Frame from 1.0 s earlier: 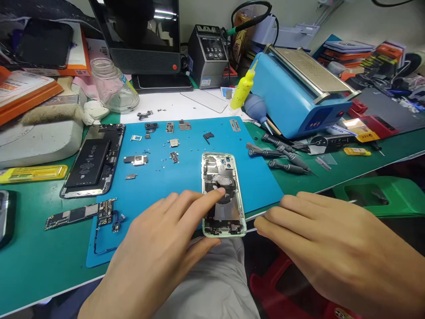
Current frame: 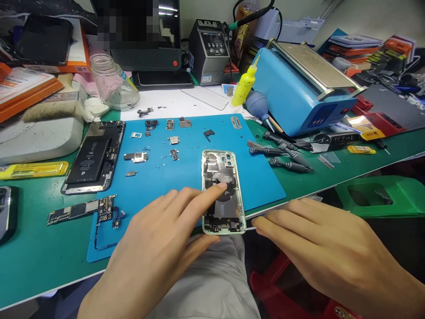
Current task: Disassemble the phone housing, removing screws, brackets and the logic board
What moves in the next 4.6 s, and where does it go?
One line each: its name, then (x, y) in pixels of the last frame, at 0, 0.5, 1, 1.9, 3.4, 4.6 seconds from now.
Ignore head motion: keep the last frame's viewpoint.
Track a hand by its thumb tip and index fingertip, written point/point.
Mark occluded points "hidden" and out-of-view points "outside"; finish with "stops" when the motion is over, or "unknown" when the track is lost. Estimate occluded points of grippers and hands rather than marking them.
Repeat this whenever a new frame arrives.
metal tweezers: (252, 229) (250, 228) (251, 229) hidden (248, 167) (267, 164)
left hand: (220, 228)/(223, 185) (220, 229)/(223, 186) (219, 230)/(222, 187) (220, 229)/(223, 188) (202, 227)/(219, 197) (232, 238)/(219, 183)

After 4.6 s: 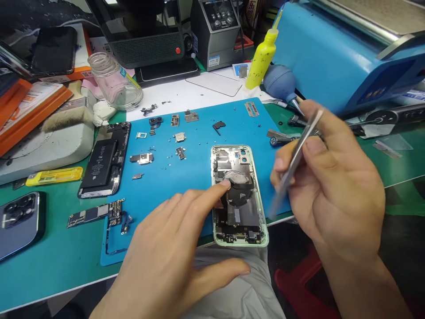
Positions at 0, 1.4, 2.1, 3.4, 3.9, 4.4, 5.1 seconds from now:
pale green phone housing: (239, 196) (203, 221) (202, 221) (196, 223) (199, 222) (211, 214) (244, 213)
metal tweezers: (296, 161) (209, 185) (205, 181) (181, 156) (168, 143) (238, 118) outside
left hand: (250, 255)/(231, 187) (203, 244)/(173, 209) (205, 247)/(172, 209) (196, 244)/(169, 209) (201, 241)/(169, 206) (209, 252)/(171, 207) (240, 263)/(225, 204)
right hand: (296, 135)/(297, 109) (188, 201)/(172, 212) (185, 198)/(166, 209) (154, 197)/(168, 210) (150, 192)/(172, 210) (206, 156)/(188, 171) (404, 192)/(418, 183)

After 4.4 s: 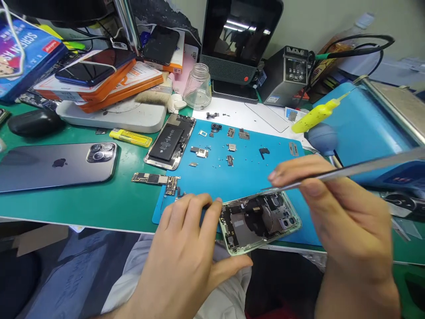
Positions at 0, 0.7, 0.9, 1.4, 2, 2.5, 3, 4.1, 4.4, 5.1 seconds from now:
pale green phone housing: (260, 222) (268, 233) (271, 228) (276, 227) (273, 226) (272, 226) (271, 225) (280, 229) (269, 227) (271, 226)
metal tweezers: (345, 171) outside outside (343, 239) (310, 218) (304, 215) (314, 223) (332, 243) (325, 238) (318, 233)
black charging port flex cable: (229, 230) (229, 230) (229, 230) (229, 230) (229, 230) (229, 230) (257, 251) (265, 257) (253, 254) (256, 254)
left hand: (252, 249)/(220, 203) (250, 274)/(260, 218) (246, 261)/(269, 223) (245, 247)/(273, 233) (239, 239)/(272, 227) (243, 241)/(270, 228) (240, 244)/(265, 233) (257, 236)/(263, 242) (243, 254)/(258, 235) (249, 257)/(258, 247)
right hand: (293, 180)/(275, 184) (421, 262)/outside outside/(398, 257) (320, 225)/(315, 232) (289, 215)/(288, 238) (285, 210)/(283, 227) (299, 221)/(297, 234) (315, 229)/(306, 239) (309, 227)/(296, 238) (304, 224)/(294, 238)

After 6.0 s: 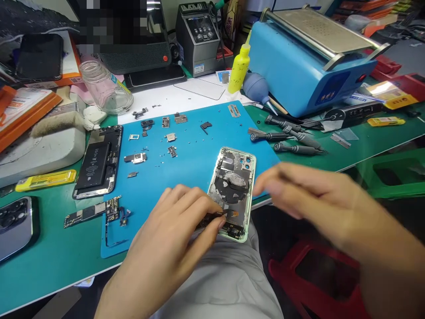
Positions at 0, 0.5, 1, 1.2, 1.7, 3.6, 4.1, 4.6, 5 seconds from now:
pale green phone housing: (232, 192) (232, 192) (232, 192) (232, 192) (232, 192) (232, 192) (232, 192) (224, 204) (223, 196)
metal tweezers: (292, 182) (255, 219) (253, 223) (254, 225) (252, 223) hidden (310, 150) (308, 144) (300, 146)
black charging port flex cable: (216, 222) (225, 225) (226, 226) (226, 227) (226, 225) (69, 235) (72, 240) stops
left hand: (219, 219)/(221, 226) (213, 213)/(217, 221) (211, 212)/(215, 223) (212, 211)/(214, 224) (211, 209)/(214, 220) (25, 236)/(33, 215) (231, 248)/(213, 212) (200, 222)/(197, 176) (200, 215)/(214, 173)
right hand: (286, 147)/(280, 183) (239, 220)/(238, 229) (239, 227)/(235, 231) (242, 227)/(237, 232) (238, 223)/(237, 229) unknown

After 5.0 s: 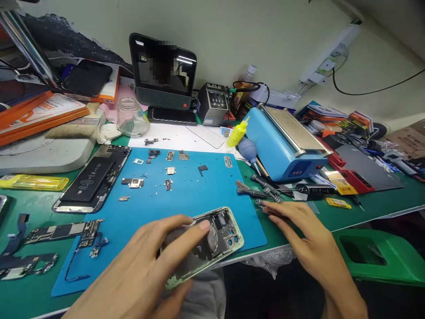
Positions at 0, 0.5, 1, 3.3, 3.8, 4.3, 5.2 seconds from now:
pale green phone housing: (203, 244) (199, 235) (204, 237) (194, 233) (195, 231) (203, 236) (207, 236)
metal tweezers: (271, 211) (259, 206) (258, 217) stops
gray precision screwdriver: (274, 194) (274, 194) (279, 196) (215, 240) (221, 237) (255, 231) (248, 217)
left hand: (175, 259)/(200, 220) (180, 258)/(187, 213) (185, 272)/(172, 214) (187, 258)/(169, 214) (187, 257)/(169, 213) (175, 261)/(179, 224) (170, 204)/(183, 202)
right hand: (275, 215)/(267, 205) (271, 217)/(261, 206) (279, 201)/(274, 198) (197, 256)/(192, 249) (205, 246)/(213, 241) (248, 230)/(277, 212) (250, 214)/(264, 199)

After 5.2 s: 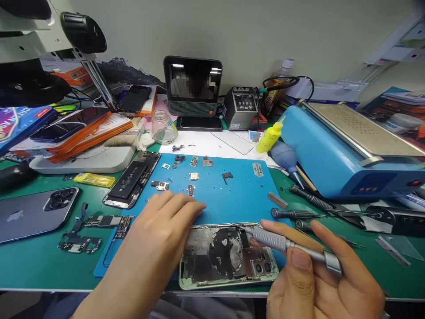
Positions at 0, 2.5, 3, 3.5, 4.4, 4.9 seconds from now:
pale green phone housing: (228, 256) (209, 248) (206, 248) (214, 256) (226, 259) (222, 257)
gray precision screwdriver: (286, 244) (231, 257) (254, 258) (279, 258) (279, 246) (255, 238)
left hand: (189, 212)/(204, 212) (197, 286)/(189, 227) (197, 282)/(186, 225) (191, 288)/(194, 233) (194, 203)/(209, 205) (203, 231)/(204, 239)
right hand: (285, 240)/(307, 223) (222, 266)/(225, 272) unknown

